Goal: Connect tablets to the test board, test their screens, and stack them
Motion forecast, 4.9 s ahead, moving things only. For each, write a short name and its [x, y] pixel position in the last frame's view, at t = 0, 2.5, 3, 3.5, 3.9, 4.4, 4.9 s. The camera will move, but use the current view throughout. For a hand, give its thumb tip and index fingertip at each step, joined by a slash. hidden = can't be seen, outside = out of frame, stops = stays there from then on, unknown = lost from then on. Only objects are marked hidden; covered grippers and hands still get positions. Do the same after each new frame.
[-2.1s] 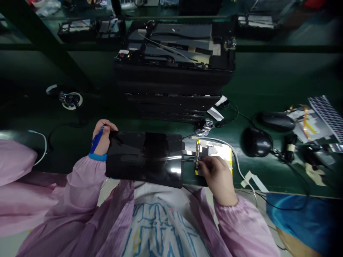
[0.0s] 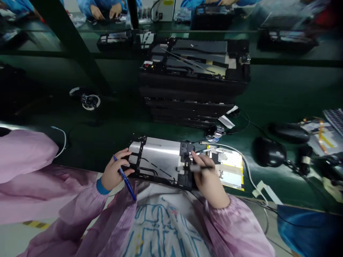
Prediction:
black tablet assembly: [161, 162] [243, 78] hidden hidden hidden hidden hidden
black tablet assembly: [196, 61] [196, 61] [184, 59] [196, 161] [162, 163] stops
blue pen: [125, 178] [137, 157] [120, 90] [102, 183] [118, 178] [128, 168] [120, 154]
left hand: [134, 170]/[128, 169] [153, 144]/[156, 152] [133, 62]/[127, 77] [126, 150]/[115, 154] [129, 160]/[121, 161] [135, 154]/[127, 152] [132, 148]/[122, 148]
right hand: [199, 168]/[192, 151] [263, 68]/[259, 71] [226, 58]/[214, 62] unknown

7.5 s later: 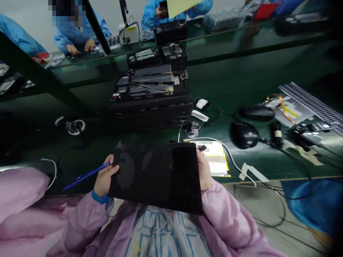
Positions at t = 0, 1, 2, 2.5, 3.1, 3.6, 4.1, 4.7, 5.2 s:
black tablet assembly: [155, 176] [147, 164] [168, 154] stops
blue pen: [87, 176] [90, 166] [182, 168] [188, 164] [192, 165] [193, 165] [194, 164] [194, 164] [201, 177]
left hand: [121, 165]/[110, 163] [120, 159]/[110, 158] [183, 156]/[184, 160] [194, 156]/[192, 154] [186, 151]/[190, 152] [186, 154]/[190, 153] [188, 152]/[192, 152] [190, 152]/[192, 153] [207, 164]/[202, 165]
right hand: [190, 149]/[180, 149] [205, 160]/[204, 161] [197, 158]/[195, 159] [205, 168]/[201, 168] [197, 166]/[194, 159] [198, 166]/[196, 158] [198, 166]/[196, 156] [197, 166]/[194, 155] [210, 162]/[205, 159]

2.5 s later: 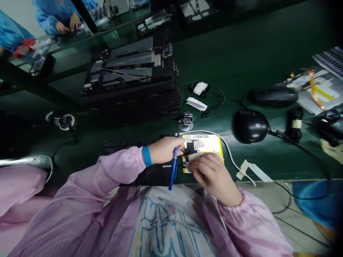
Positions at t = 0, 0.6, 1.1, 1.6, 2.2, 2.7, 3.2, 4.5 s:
blue pen: [174, 163] [179, 163] [180, 163] [182, 162] [182, 162] [184, 179] [182, 178] [181, 174]
left hand: [181, 154]/[178, 153] [174, 149]/[178, 149] [174, 151]/[179, 150] [176, 149]/[181, 148] [179, 149]/[181, 150] [192, 165]/[187, 165] [192, 165]/[192, 165] [183, 160]/[183, 166]
right hand: [192, 168]/[187, 168] [186, 164]/[183, 156] [186, 165]/[184, 155] [186, 165]/[185, 154] [185, 165]/[183, 152] [199, 161]/[193, 157] [200, 165]/[198, 160] [191, 161]/[193, 163]

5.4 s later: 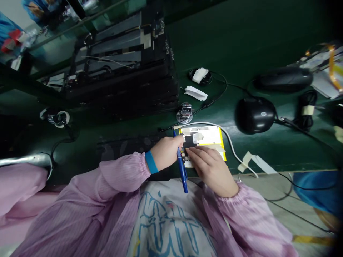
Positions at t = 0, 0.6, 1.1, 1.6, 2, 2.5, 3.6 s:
black tablet assembly: [135, 153] [135, 153] [135, 153] [135, 153] [122, 163] [109, 168] [104, 174]
blue pen: [181, 163] [179, 163] [180, 163] [126, 172] [92, 153] [73, 147] [85, 149]
left hand: [177, 148]/[178, 151] [177, 148]/[178, 151] [178, 148]/[180, 152] [137, 146]/[126, 150] [95, 145]/[89, 147] [88, 140]/[90, 143] [93, 141]/[94, 149]
right hand: [192, 160]/[185, 150] [192, 162]/[183, 151] [190, 161]/[182, 150] [188, 162]/[181, 150] [191, 146]/[191, 138] [190, 147]/[196, 139] [118, 192]/[110, 185]

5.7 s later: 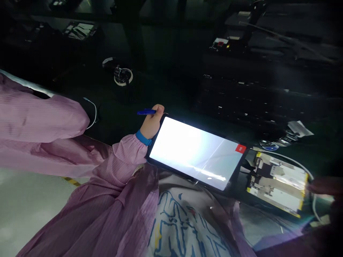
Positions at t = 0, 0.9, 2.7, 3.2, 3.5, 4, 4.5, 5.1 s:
blue pen: [147, 112] [150, 115] [150, 114] [152, 115] [153, 116] [152, 116] [150, 115] [146, 115]
clear protective screen film: hidden [192, 185] hidden hidden hidden [198, 178] [197, 171] hidden
left hand: [159, 105]/[164, 114] [171, 119]/[163, 114] [174, 114]/[165, 111] stops

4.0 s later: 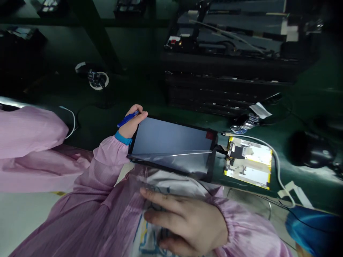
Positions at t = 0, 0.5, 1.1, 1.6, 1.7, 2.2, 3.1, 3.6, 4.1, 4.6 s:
blue pen: [128, 119] [125, 118] [121, 118] [120, 118] [120, 117] [120, 118] [121, 118] [126, 119] [130, 119] [130, 118]
white USB cable: [276, 156] [276, 156] [276, 156] [276, 156] [276, 156] [276, 156] [286, 155] [333, 161] outside outside
clear protective screen film: [171, 171] [169, 165] hidden hidden hidden hidden hidden hidden hidden hidden
right hand: [164, 247]/[144, 218] [162, 209]/[146, 198] [170, 159]/[163, 148] [201, 168]/[209, 140] [198, 174]/[207, 144] [178, 175]/[171, 165] [232, 135]/[231, 135] [233, 157]/[230, 156] [224, 156]/[222, 156] [224, 156]/[220, 154]

